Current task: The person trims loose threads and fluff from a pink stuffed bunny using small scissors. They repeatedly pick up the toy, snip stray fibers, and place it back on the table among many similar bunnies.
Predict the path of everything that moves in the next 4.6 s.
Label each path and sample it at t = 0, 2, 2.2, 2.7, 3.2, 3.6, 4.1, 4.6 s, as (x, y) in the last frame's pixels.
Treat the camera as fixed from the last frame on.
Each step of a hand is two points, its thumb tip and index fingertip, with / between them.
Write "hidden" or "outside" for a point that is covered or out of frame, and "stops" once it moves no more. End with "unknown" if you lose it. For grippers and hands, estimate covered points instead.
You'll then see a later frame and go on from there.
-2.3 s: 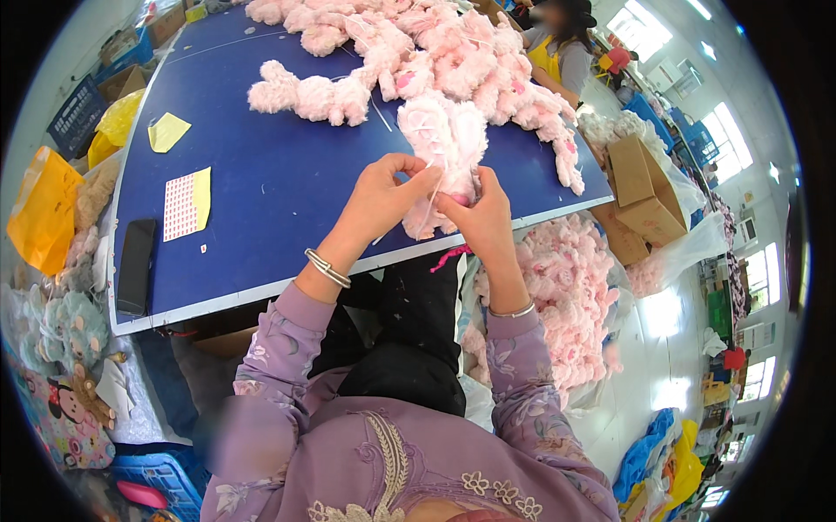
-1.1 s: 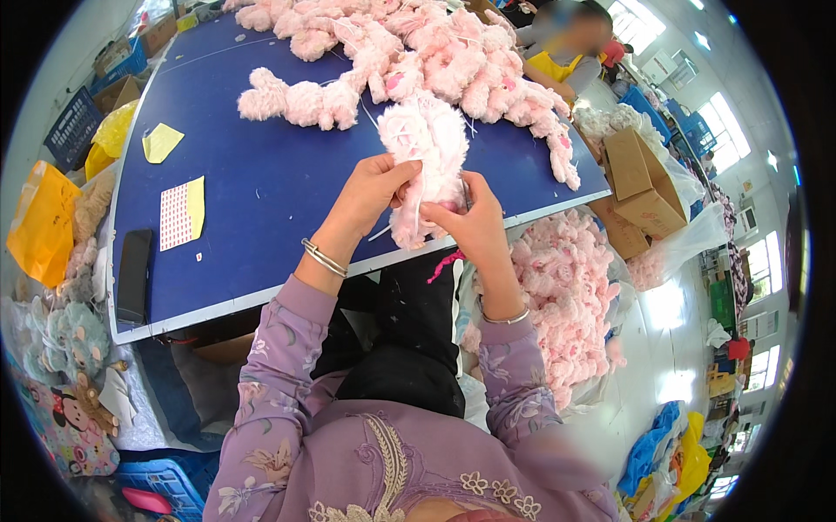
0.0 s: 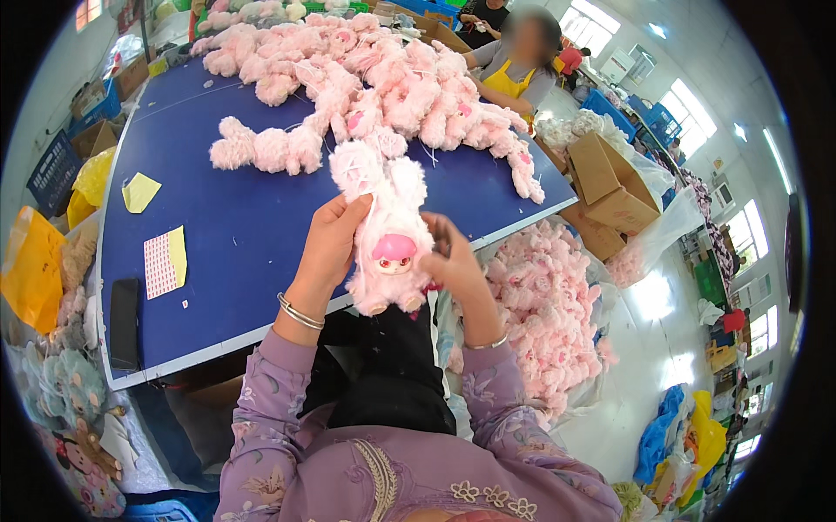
pink plush bunny: (269, 147) (235, 137) (246, 169) (255, 170) (259, 170) (263, 171) (254, 175) (257, 175)
small scissors with pink cord: hidden hidden (400, 147) (308, 183) (316, 177) (317, 176) (315, 167) (341, 160)
left hand: (367, 197)/(381, 195) (255, 173)/(247, 156) (236, 182)/(231, 178) (267, 200)/(266, 184) (269, 204)/(279, 191) (262, 206)/(267, 188) (252, 187)/(269, 185) (251, 192)/(272, 186)
right hand: (417, 246)/(418, 219) (632, 267)/(656, 227) (379, 116)/(373, 120) (283, 205)/(292, 190) (293, 191)/(298, 188) (293, 188)/(293, 181) (299, 172)/(304, 184) (281, 197)/(289, 190)

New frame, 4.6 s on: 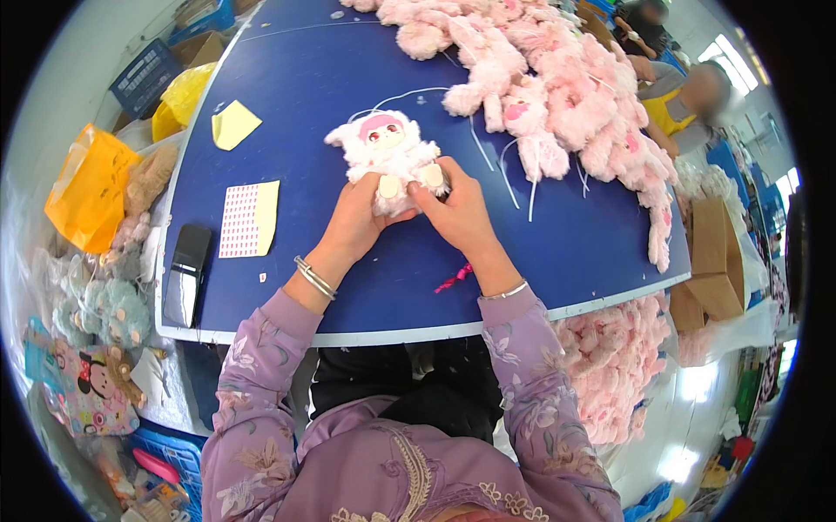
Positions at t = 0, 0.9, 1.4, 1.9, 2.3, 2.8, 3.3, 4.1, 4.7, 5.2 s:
pink plush bunny: (529, 120) (500, 142) (452, 232) (424, 184) (402, 165) (390, 190) (401, 185) (393, 153) (692, 144) hidden
small scissors with pink cord: (492, 161) (537, 160) (514, 134) (502, 157) (450, 166) (433, 180) (437, 174) (442, 165) (468, 131) (482, 112)
left hand: (374, 168)/(401, 164) (409, 190)/(415, 177) (423, 278)/(434, 213) (437, 227)/(420, 177) (405, 198)/(381, 156) (356, 153)/(361, 149) (368, 156)/(369, 145) (375, 169)/(381, 160) (377, 162)/(387, 150) (392, 176)/(406, 173)
right hand: (410, 186)/(421, 176) (512, 166)/(508, 164) (485, 161)/(472, 142) (494, 133)/(479, 130) (415, 198)/(414, 158) (401, 227)/(398, 170) (401, 204)/(409, 166) (410, 177)/(411, 168) (664, 172)/(646, 133) (461, 118)/(464, 111)

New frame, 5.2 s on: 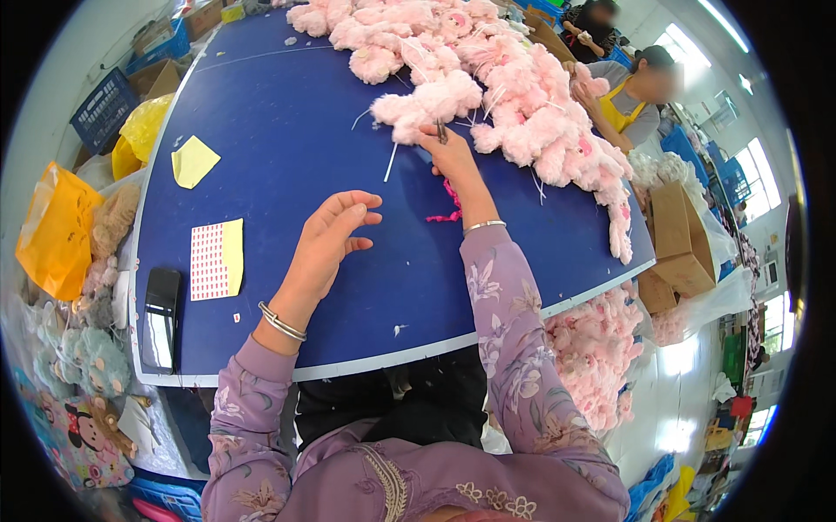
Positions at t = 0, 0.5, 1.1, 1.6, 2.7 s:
pink plush bunny: (432, 102) (423, 97) (425, 127) (362, 170) (353, 171)
small scissors with pink cord: (441, 133) (455, 90) (438, 132) (419, 182) (412, 195)
left hand: (360, 207)/(372, 202) (366, 213)/(378, 212) (373, 213)/(376, 207) (359, 200)/(352, 186) (339, 199)/(344, 183)
right hand: (421, 140)/(423, 132) (440, 106)/(447, 85) (446, 148)/(456, 125) (395, 191)/(391, 186) (388, 202)/(387, 200)

